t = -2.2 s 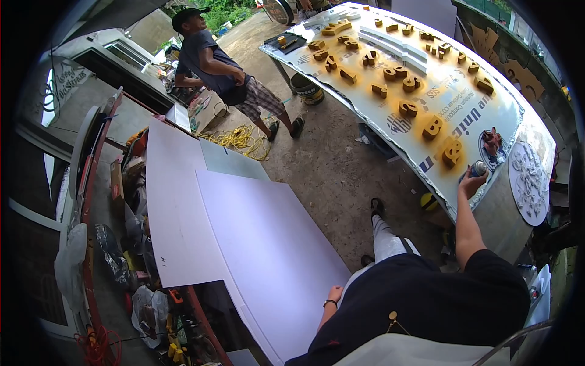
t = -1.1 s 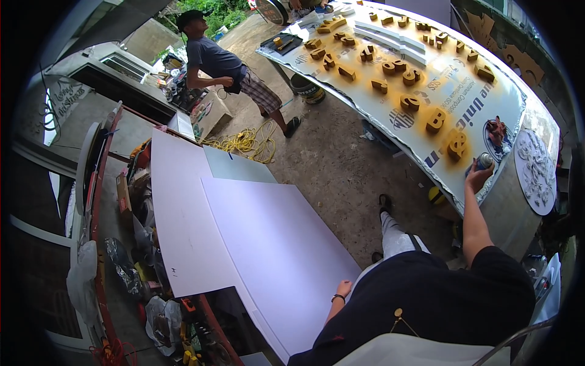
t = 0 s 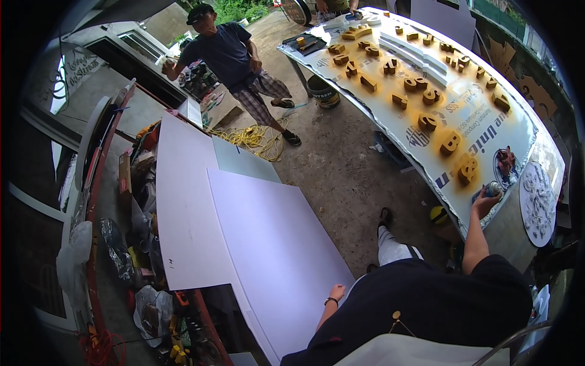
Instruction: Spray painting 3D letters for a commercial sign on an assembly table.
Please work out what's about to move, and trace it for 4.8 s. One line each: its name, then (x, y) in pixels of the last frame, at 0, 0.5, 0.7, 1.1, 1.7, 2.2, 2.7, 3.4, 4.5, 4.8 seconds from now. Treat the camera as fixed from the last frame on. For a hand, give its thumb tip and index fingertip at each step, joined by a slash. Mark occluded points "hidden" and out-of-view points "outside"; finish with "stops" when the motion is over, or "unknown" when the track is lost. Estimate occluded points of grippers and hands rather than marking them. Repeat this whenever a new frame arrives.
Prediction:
left hand: (345, 286)/(342, 285) (346, 286)/(342, 284) (345, 288)/(342, 287) (346, 295)/(344, 294) (350, 292)/(347, 292) (351, 293)/(347, 293) (349, 297)/(346, 297) (350, 299)/(347, 298) (348, 294)/(338, 290) (346, 291)/(335, 284)

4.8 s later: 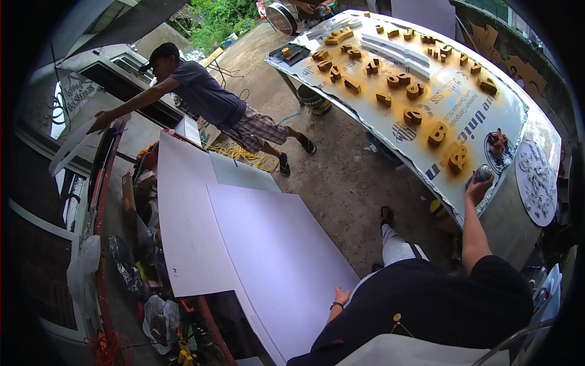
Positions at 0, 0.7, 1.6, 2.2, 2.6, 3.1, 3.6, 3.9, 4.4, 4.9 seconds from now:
left hand: (350, 291)/(340, 286) (351, 286)/(342, 279) (354, 278)/(343, 272) (347, 264)/(337, 259) (349, 283)/(340, 277) (343, 297)/(334, 292) (351, 284)/(344, 279) (358, 268)/(352, 263) (368, 242)/(364, 240) (358, 235)/(354, 235)
right hand: (475, 171)/(493, 172) (477, 173)/(495, 175) (481, 175)/(498, 178) (478, 173)/(496, 175) (480, 177)/(498, 180) (477, 173)/(495, 174) (477, 178)/(494, 176) (476, 181)/(494, 176) (475, 184)/(493, 178) (476, 188)/(494, 181)

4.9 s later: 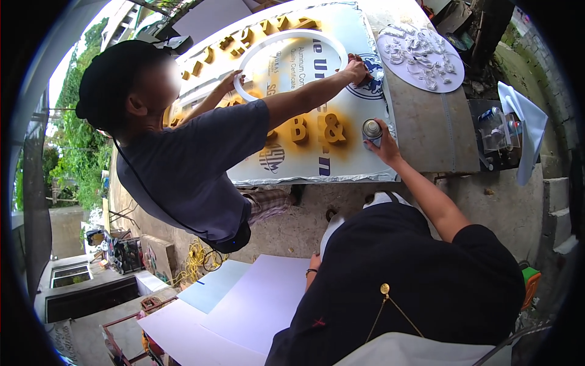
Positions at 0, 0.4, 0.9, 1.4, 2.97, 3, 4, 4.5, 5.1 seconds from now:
left hand: (323, 255)/(321, 256) (301, 237)/(299, 238) (314, 251)/(312, 251) (316, 250)/(313, 250) (315, 247)/(313, 247) (315, 246)/(313, 247) (311, 250)/(309, 250) stops

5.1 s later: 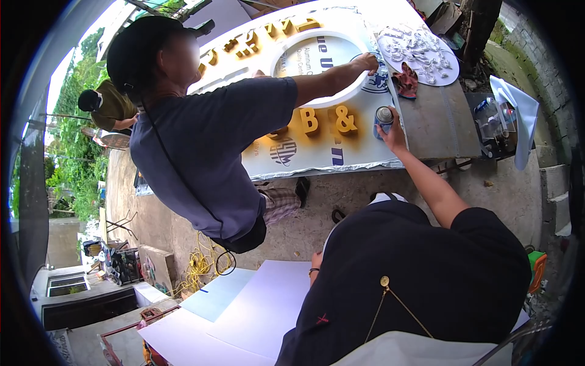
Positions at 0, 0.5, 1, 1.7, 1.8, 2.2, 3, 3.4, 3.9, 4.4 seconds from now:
blue spray paint can: (384, 119) (384, 119) (383, 119) (383, 119) (394, 120) (406, 126) (375, 150) (327, 149) (319, 153) (318, 150)
left hand: (324, 249)/(320, 250) (324, 247)/(320, 248) (325, 246)/(321, 247) (325, 246)/(321, 247) (323, 246)/(319, 247) (314, 250)/(311, 251) (304, 203)/(304, 194) (303, 223)/(297, 217) (308, 256)/(307, 259) (306, 254)/(308, 256)
right hand: (379, 125)/(391, 107) (378, 126)/(391, 108) (378, 126)/(391, 107) (380, 121)/(394, 104) (398, 109)/(412, 103) (419, 112)/(402, 109) (398, 130)/(387, 129) (327, 124)/(330, 109) (318, 128)/(308, 136) (317, 123)/(307, 132)

